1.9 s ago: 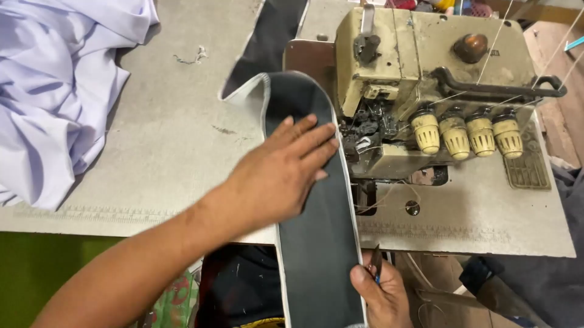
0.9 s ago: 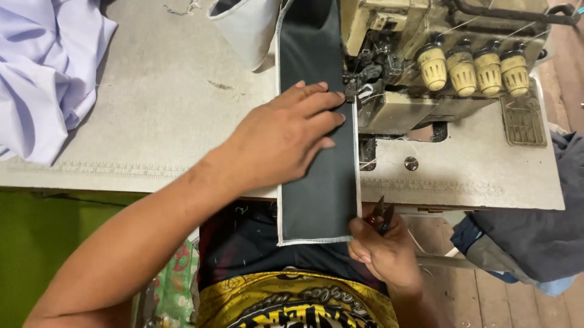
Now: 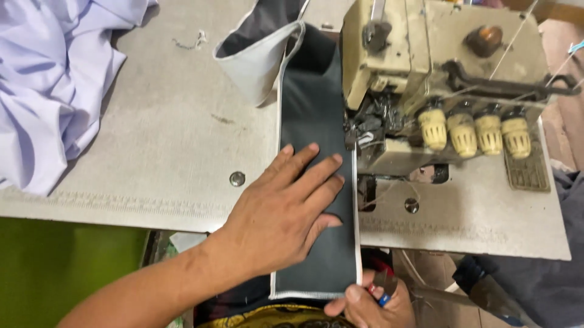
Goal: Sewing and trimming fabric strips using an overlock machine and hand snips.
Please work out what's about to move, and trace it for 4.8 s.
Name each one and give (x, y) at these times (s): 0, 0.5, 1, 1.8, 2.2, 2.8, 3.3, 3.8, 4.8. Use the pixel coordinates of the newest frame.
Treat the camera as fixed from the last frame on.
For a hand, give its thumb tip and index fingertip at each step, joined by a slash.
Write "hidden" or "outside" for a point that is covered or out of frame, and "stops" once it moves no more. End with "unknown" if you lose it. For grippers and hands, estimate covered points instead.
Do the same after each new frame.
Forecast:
red and blue thread snips: (382, 290) (377, 257) (377, 212) (398, 220) (379, 242) (357, 173) (318, 142) (305, 219) (206, 243)
dark fabric strip with white backing: (312, 82) (316, 47) (312, 24) (274, 28) (254, 18) (164, 72) (144, 83) (147, 105) (137, 146)
left hand: (340, 223)/(341, 180) (347, 210)/(338, 186) (342, 192)/(338, 147) (335, 108)/(339, 71) (312, 46)/(323, 30) (237, 128)/(228, 133) (235, 147)/(235, 151) (203, 268)/(208, 264) (110, 208)/(122, 209)
right hand: (353, 282)/(361, 300) (349, 256)/(345, 253) (346, 208)/(351, 225) (380, 218)/(359, 226) (389, 225)/(356, 226) (342, 176)/(346, 146) (316, 153)/(310, 137) (310, 230)/(304, 212) (211, 218)/(176, 245)

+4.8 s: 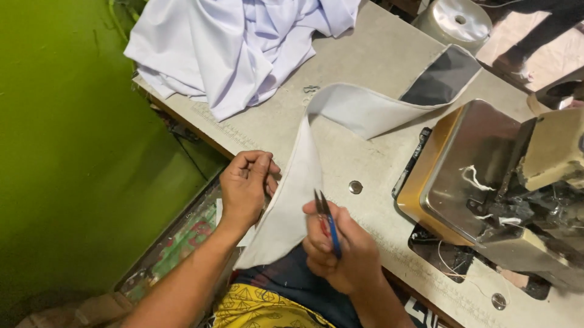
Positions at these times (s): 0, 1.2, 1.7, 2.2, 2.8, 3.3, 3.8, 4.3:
red and blue thread snips: (327, 223) (273, 234) (277, 229) (352, 231) (377, 233) (298, 281) (295, 258) (264, 262)
dark fabric strip with white backing: (312, 123) (304, 160) (307, 153) (309, 167) (341, 176) (284, 238) (210, 270) (195, 287)
dark fabric strip with white backing: hidden hidden hidden hidden (444, 54) (390, 111) (344, 130) (334, 143)
left hand: (267, 156)/(271, 161) (253, 199)/(239, 194) (255, 208)/(236, 213) (156, 260)/(170, 259) (289, 232)/(327, 206) (283, 194)/(285, 192) (195, 259)/(217, 253) (177, 287)/(195, 286)
right hand: (339, 206)/(305, 211) (277, 217)/(257, 235) (281, 217)/(268, 232) (340, 229)/(340, 250) (373, 229)/(349, 226) (272, 275)/(273, 280) (303, 253)/(283, 267) (271, 261)/(257, 279)

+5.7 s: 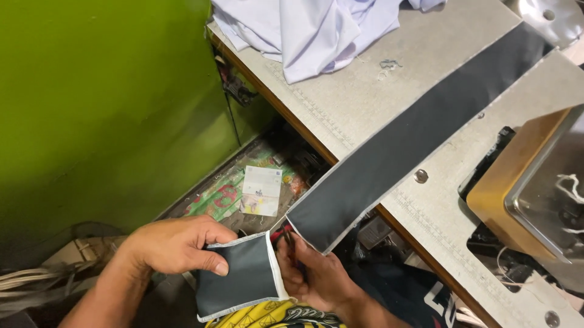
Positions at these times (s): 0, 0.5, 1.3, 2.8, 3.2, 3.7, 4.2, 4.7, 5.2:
red and blue thread snips: (289, 241) (278, 241) (504, 278) (519, 295) (522, 303) (544, 292) (533, 314) (496, 299) (488, 285)
dark fabric strip with white backing: (239, 278) (226, 281) (406, 174) (393, 182) (393, 183) (423, 151) (508, 161) stops
dark fabric strip with white backing: (420, 132) (420, 132) (420, 132) (420, 132) (420, 132) (420, 132) (420, 132) (420, 132) (503, 9)
left hand: (229, 272)/(228, 271) (215, 273)/(215, 272) outside (546, 239)/(568, 241) (513, 244)/(561, 248) (531, 199)/(569, 210) (501, 81)/(551, 74) (420, 164)/(450, 160) (415, 1)/(388, 12)
right hand: (299, 240)/(282, 257) (284, 242)/(277, 266) (456, 252)/(464, 265) (491, 269)/(487, 283) (488, 276)/(489, 288) (517, 263)/(508, 290) (510, 284)/(494, 301) (471, 271)/(460, 275) (468, 262)/(451, 266)

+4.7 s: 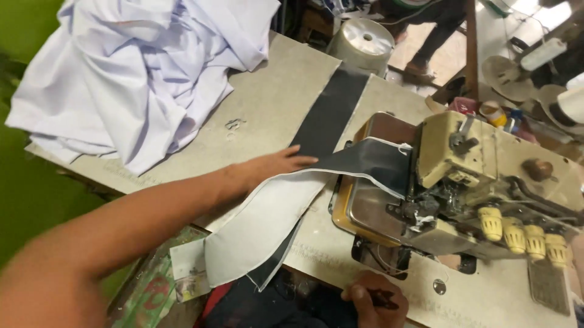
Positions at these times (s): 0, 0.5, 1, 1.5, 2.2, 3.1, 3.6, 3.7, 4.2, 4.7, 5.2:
red and blue thread snips: (381, 299) (363, 292) (379, 288) (395, 284) (398, 267) (405, 271) (407, 286) (407, 284) (413, 274) (424, 294) (413, 295)
dark fabric strip with white backing: (324, 123) (236, 86) hidden (293, 161) (326, 133) (262, 178) (268, 172) (270, 168) (273, 164) (253, 172) (263, 162)
left hand: (294, 197)/(317, 183) (201, 81)/(187, 93) (175, 294)/(176, 307) (323, 203)/(308, 203) (338, 187)/(323, 194) (346, 253)/(386, 236) (346, 263)/(386, 251) (344, 263)/(387, 249) (373, 229)/(395, 215) (330, 88)/(341, 80) (282, 56)/(271, 58)
right hand: (355, 282)/(352, 289) (340, 280)/(333, 288) (311, 284)/(293, 282) (368, 264)/(377, 291) (374, 253)/(386, 294) (382, 256)/(381, 285) (385, 266)/(370, 282) (384, 264)/(371, 290) (393, 256)/(378, 261) (395, 279)/(389, 280) (391, 275)/(376, 284)

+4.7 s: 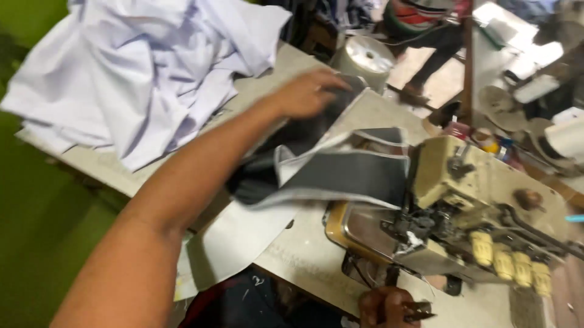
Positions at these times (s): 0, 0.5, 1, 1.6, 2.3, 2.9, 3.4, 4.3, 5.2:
red and blue thread snips: (415, 312) (405, 311) (276, 303) (272, 316) (171, 317) (168, 311) (151, 326) hidden outside
dark fabric strip with white backing: (255, 178) (265, 167) (199, 294) (213, 277) outside (217, 325) (224, 319) outside outside
dark fabric strip with white backing: hidden hidden (311, 124) (280, 134) (238, 167) stops
left hand: (337, 102)/(349, 96) (293, 68)/(281, 68) (128, 271)/(155, 260) (181, 214)/(178, 205) outside/(52, 315) outside outside outside outside
right hand: (388, 295)/(381, 295) (385, 290)/(369, 299) (262, 299)/(242, 295) (284, 304)/(251, 301) (172, 297)/(152, 326) (173, 295)/(151, 323) (154, 312)/outside outside outside

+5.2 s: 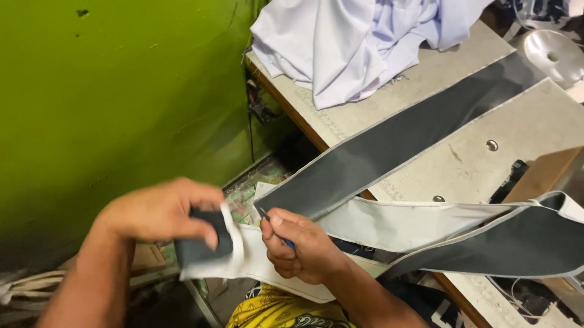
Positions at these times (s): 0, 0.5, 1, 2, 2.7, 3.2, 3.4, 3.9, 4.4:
red and blue thread snips: (278, 231) (402, 297) outside (486, 324) (480, 290) (519, 314) (527, 315) (547, 324) (556, 317)
dark fabric strip with white backing: (370, 269) (346, 267) (370, 250) (427, 207) (438, 175) (433, 172) (434, 174) (429, 180) (465, 155)
left hand: (218, 239)/(217, 223) (147, 111)/(151, 111) unknown
right hand: (273, 218)/(270, 236) (440, 319)/(424, 321) outside (512, 295)/(511, 308) (499, 270)/(497, 286) (511, 290)/(500, 290) (524, 292)/(509, 291) (529, 300)/(512, 309) (551, 296)/(526, 302)

